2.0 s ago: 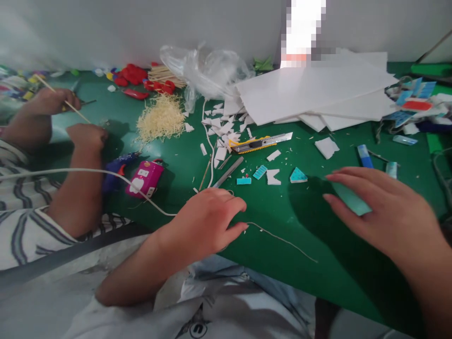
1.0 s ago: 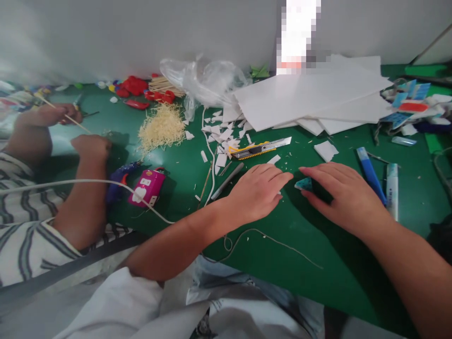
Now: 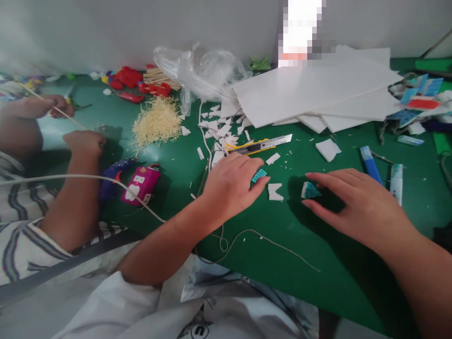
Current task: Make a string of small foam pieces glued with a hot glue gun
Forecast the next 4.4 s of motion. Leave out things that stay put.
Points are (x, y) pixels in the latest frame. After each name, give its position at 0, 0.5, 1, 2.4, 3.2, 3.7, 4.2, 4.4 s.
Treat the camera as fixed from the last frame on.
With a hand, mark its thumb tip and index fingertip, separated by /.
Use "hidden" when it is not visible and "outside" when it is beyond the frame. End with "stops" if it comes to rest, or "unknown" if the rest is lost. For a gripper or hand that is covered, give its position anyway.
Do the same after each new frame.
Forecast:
triangular foam piece, teal on one side: (310, 191) (309, 191) (315, 180) (310, 190) stops
notched white foam piece: (275, 192) (280, 195) (279, 197) (270, 196) (263, 197) (259, 197) stops
jagged-edged teal and white foam rectangle: (243, 186) (243, 186) (243, 186) (243, 186) (243, 186) (243, 186) (243, 183) (234, 173)
left hand: (264, 177)/(261, 168) (276, 201)/(279, 187) (276, 199)/(279, 187) (269, 199)/(276, 183) (244, 208)/(268, 198) (236, 189)/(237, 182) (231, 186)/(231, 187) (225, 177)/(223, 178)
right hand: (308, 196)/(304, 179) (307, 194)/(296, 183) (319, 180)/(312, 169) (311, 192)/(303, 182) stops

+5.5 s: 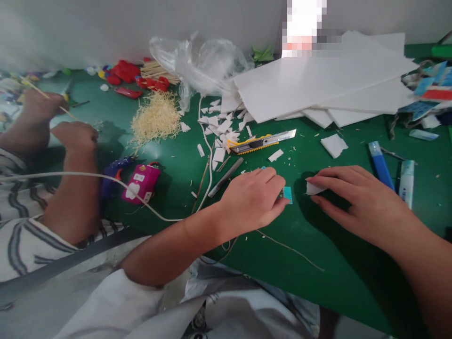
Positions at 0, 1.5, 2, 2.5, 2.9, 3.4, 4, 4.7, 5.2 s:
jagged-edged teal and white foam rectangle: (287, 195) (286, 194) (282, 192) (277, 182) (288, 191) (287, 192) (277, 194) (270, 196) (269, 195)
left hand: (284, 197)/(276, 191) (257, 203)/(258, 192) (255, 203)/(258, 194) (257, 202)/(258, 192) (256, 202)/(257, 192) (256, 202)/(257, 192) (253, 198)/(254, 189) stops
right hand: (315, 192)/(305, 184) (293, 200)/(282, 177) (298, 194)/(274, 186) (286, 184)/(280, 173) (296, 187)/(278, 176) (292, 196)/(278, 183) (283, 198)/(278, 187) (275, 200)/(271, 188) (274, 201)/(270, 188)

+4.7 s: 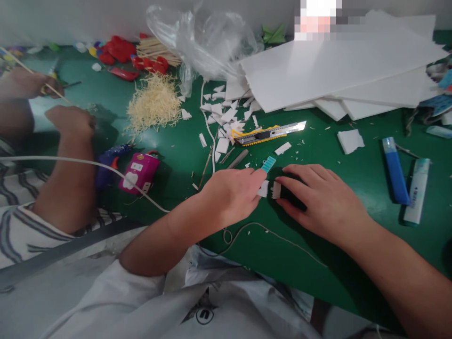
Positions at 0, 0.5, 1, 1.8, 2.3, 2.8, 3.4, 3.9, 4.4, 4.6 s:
teal patterned foam rectangle with white back: (268, 164) (268, 164) (268, 165) (300, 180) (305, 181) (309, 181) (295, 186) (290, 189) stops
left hand: (254, 192)/(257, 184) (255, 192)/(257, 183) (257, 172)/(262, 158) (299, 195)/(298, 174) (311, 196)/(307, 176) (290, 177)/(289, 156) (267, 188)/(282, 169) (261, 192)/(277, 172) (275, 199)/(289, 163) (274, 195)/(292, 164)
right hand: (281, 195)/(276, 182) (280, 196)/(276, 182) (287, 192)/(281, 175) (299, 190)/(298, 160) (300, 190)/(302, 162) (310, 187)/(293, 165) (302, 191)/(286, 175) (293, 194)/(285, 178) (294, 196)/(287, 185) (293, 195)/(288, 187)

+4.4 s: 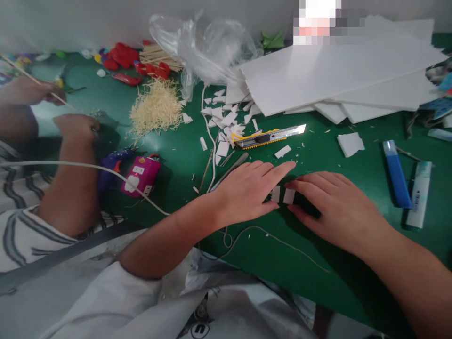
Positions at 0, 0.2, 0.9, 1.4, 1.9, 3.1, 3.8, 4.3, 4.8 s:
narrow teal and white foam strip: hidden hidden hidden hidden hidden (296, 171) (303, 197) (305, 189) (305, 186)
left hand: (275, 203)/(289, 166) (274, 199)/(292, 168) (270, 194)/(291, 167) (273, 198)/(290, 171) (274, 164)/(295, 148) (299, 168)/(302, 163) (284, 172)/(293, 157) (278, 171)/(287, 155) (278, 171)/(286, 162)
right hand: (294, 199)/(287, 188) (294, 199)/(288, 190) (294, 198)/(291, 195) (291, 198)/(288, 192) (312, 176)/(307, 170) (312, 185)/(310, 162) (306, 200)/(296, 187) (308, 194)/(296, 176) (308, 188)/(304, 187)

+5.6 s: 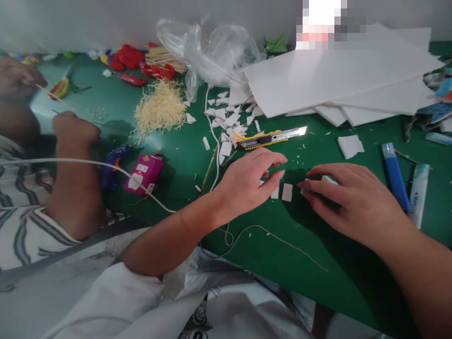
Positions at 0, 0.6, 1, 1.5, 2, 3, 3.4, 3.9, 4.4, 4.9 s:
triangular foam piece, teal on one side: (328, 182) (328, 182) (328, 182) (328, 182) (328, 182) (328, 182) (328, 182) (328, 182) (326, 192) (319, 191)
left hand: (279, 171)/(286, 165) (280, 172)/(286, 167) (279, 172)/(285, 166) (267, 172)/(278, 168) (281, 168)/(280, 175) (281, 148)/(286, 150) (247, 119)/(243, 96) (252, 138)/(261, 121) (269, 162)/(274, 152) (270, 165)/(275, 154)
right hand: (311, 190)/(300, 187) (303, 186)/(298, 183) (311, 184)/(304, 184) (306, 187)/(301, 173) (306, 183)/(303, 168) (309, 182)/(300, 171) (310, 181)/(301, 170) (321, 182)/(318, 164) (317, 193)/(307, 177) (328, 191)/(313, 177)

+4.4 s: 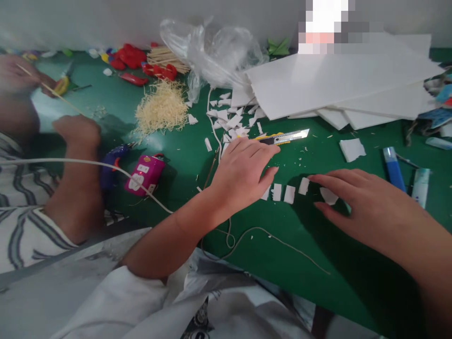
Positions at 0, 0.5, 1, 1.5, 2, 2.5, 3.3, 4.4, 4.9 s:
narrow teal and white foam strip: (304, 186) (304, 186) (304, 186) (304, 186) (304, 190) (303, 195) stops
left hand: (272, 165)/(277, 155) (274, 167)/(279, 157) (274, 169)/(278, 158) (275, 170)/(279, 159) (275, 170)/(279, 158) (262, 198)/(278, 169) (271, 199)/(282, 166) (286, 197)/(303, 179) (283, 198)/(299, 177)
right hand: (320, 196)/(309, 179) (330, 194)/(315, 180) (319, 196)/(310, 181) (318, 194)/(311, 176) (306, 195)/(297, 178) (298, 200)/(294, 179) (298, 196)/(288, 180) (328, 194)/(313, 176) (315, 200)/(306, 180)

